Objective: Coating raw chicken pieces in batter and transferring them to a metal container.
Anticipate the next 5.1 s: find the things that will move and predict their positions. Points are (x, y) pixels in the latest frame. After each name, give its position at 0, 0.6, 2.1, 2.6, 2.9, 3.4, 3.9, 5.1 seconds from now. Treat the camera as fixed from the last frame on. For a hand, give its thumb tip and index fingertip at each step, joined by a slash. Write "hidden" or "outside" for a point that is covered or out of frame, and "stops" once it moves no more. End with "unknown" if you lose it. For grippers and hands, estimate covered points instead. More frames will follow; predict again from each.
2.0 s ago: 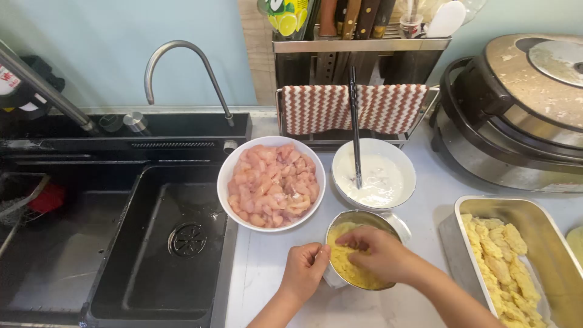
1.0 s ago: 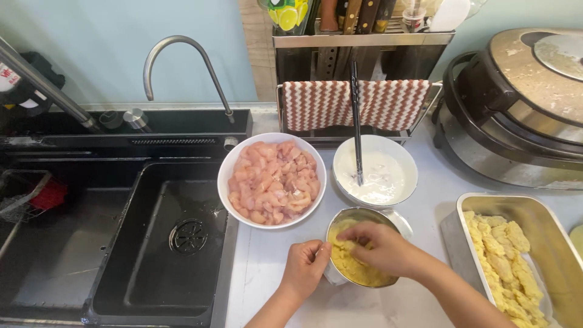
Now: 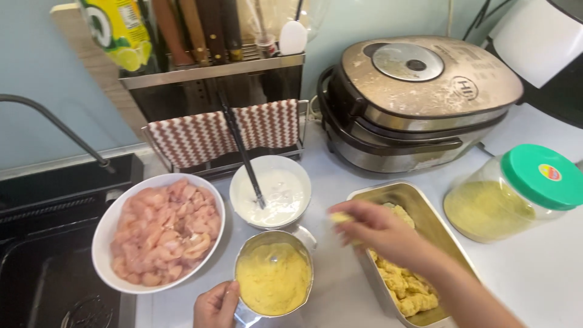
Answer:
pair of black chopsticks: (240, 149) (240, 149) (332, 181) (322, 169) (323, 170) (352, 159) (343, 171) (388, 168)
chicken piece: hidden hidden hidden hidden hidden hidden (269, 215) (296, 180)
left hand: (235, 287)/(245, 292) (242, 286)/(250, 295) (246, 288)/(241, 310) stops
right hand: (341, 226)/(330, 216) (334, 167)/(327, 170) (309, 174)/(307, 184) (289, 169)/(298, 179) (301, 157)/(303, 179) (328, 147)/(329, 169) (338, 142)/(330, 173) (384, 140)/(367, 167)

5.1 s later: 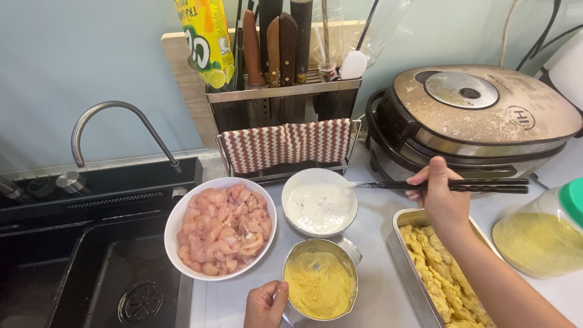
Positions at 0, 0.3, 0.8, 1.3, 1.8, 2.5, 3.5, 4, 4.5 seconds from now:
pair of black chopsticks: (439, 186) (442, 183) (439, 184) (425, 194) (430, 188) (447, 182) (439, 192) (380, 225) (303, 160)
chicken piece: (345, 190) (337, 188) (349, 191) (333, 225) (335, 215) (350, 190) (334, 210) (309, 273) (309, 272)
right hand: (438, 159)/(417, 183) (451, 155)/(424, 179) (438, 157)/(418, 183) (424, 165)/(410, 195) (433, 157)/(416, 185) (448, 153)/(426, 179) (462, 156)/(437, 183) (357, 214)/(354, 232) (287, 153)/(301, 172)

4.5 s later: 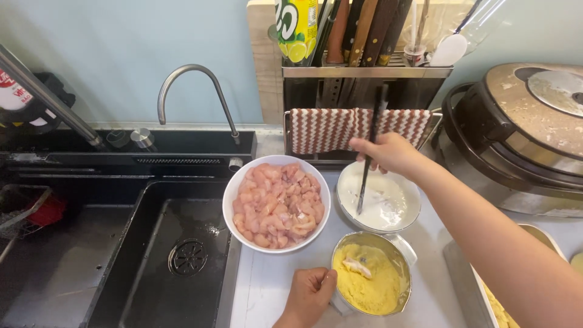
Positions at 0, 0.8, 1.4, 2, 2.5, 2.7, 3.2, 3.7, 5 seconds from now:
chicken piece: (357, 267) hidden hidden hidden hidden hidden (359, 277) hidden (360, 282)
right hand: (355, 139)/(366, 162) (358, 275)/(357, 266) (356, 284)/(348, 260) (353, 282)/(343, 260) (350, 281)/(341, 257) (351, 283)/(342, 257) (354, 283)/(343, 260) (354, 280)/(343, 258) (357, 278)/(348, 266)

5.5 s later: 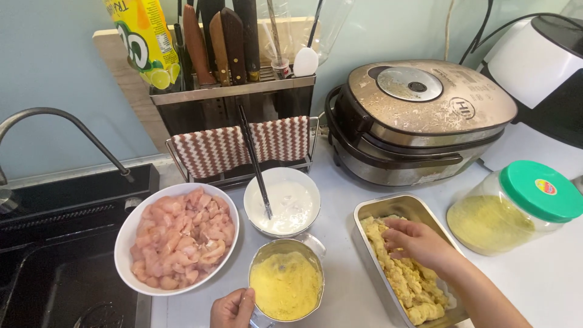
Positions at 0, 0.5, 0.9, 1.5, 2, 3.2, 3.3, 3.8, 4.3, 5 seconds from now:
pair of black chopsticks: (255, 162) (255, 162) (299, 162) (312, 182) (345, 181) (367, 177) (374, 176) (380, 178) (364, 190) (350, 204)
chicken piece: hidden hidden hidden hidden hidden (286, 189) (298, 184) (298, 185) (281, 208) (272, 233)
left hand: (250, 293)/(256, 307) (255, 293)/(259, 308) (254, 293)/(252, 314) (253, 294)/(247, 317) (252, 294)/(248, 316) (253, 294)/(252, 313) (253, 294)/(253, 313) (252, 293)/(251, 313) (254, 293)/(249, 316) (255, 292)/(247, 316)
right hand: (388, 230)/(382, 225) (272, 168)/(279, 169) (276, 147)/(285, 173) (294, 173)/(292, 188) (338, 163)/(331, 180) (377, 153)/(357, 174) (379, 151)/(363, 175) (386, 154)/(367, 177) (374, 166)/(355, 189) (356, 176)/(344, 201)

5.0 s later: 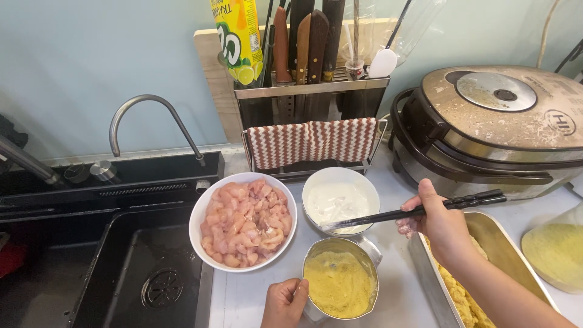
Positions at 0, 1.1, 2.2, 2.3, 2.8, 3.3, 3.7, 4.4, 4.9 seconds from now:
pair of black chopsticks: (415, 211) (470, 185) (480, 189) (481, 189) (449, 237) (403, 164) (317, 158) stops
chicken piece: (326, 229) (361, 180) (372, 188) (372, 188) (348, 261) (328, 276) (328, 276) hidden hidden
right hand: (428, 183)/(411, 207) (489, 157)/(456, 179) (496, 160)/(464, 184) (497, 160)/(467, 183) (459, 206)/(439, 231) (401, 131)/(385, 169) (310, 163)/(324, 169) (328, 279)/(327, 269) (327, 285)/(322, 253)

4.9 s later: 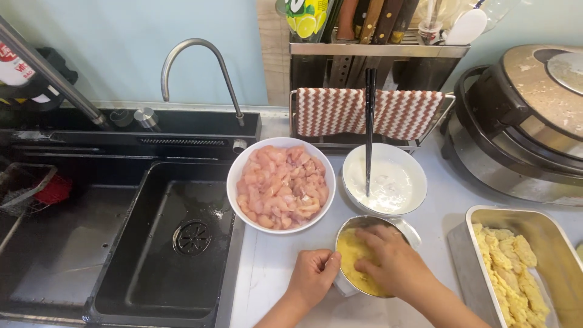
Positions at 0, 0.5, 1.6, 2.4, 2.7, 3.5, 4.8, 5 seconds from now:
chicken piece: hidden hidden hidden hidden hidden (355, 251) (564, 327) (564, 327)
left hand: (339, 255)/(327, 276) (339, 255)/(326, 276) (340, 256)/(330, 277) (340, 257)/(326, 277) (338, 257)/(326, 277) (338, 258)/(328, 277) (323, 257)/(329, 263) (329, 258)/(334, 267)
right hand: (359, 264)/(357, 231) (359, 271)/(349, 250) (357, 257)/(354, 234) (359, 260)/(350, 237) (359, 264)/(349, 236) (359, 260)/(352, 245) (575, 314)/(560, 296) (511, 225)/(502, 220)

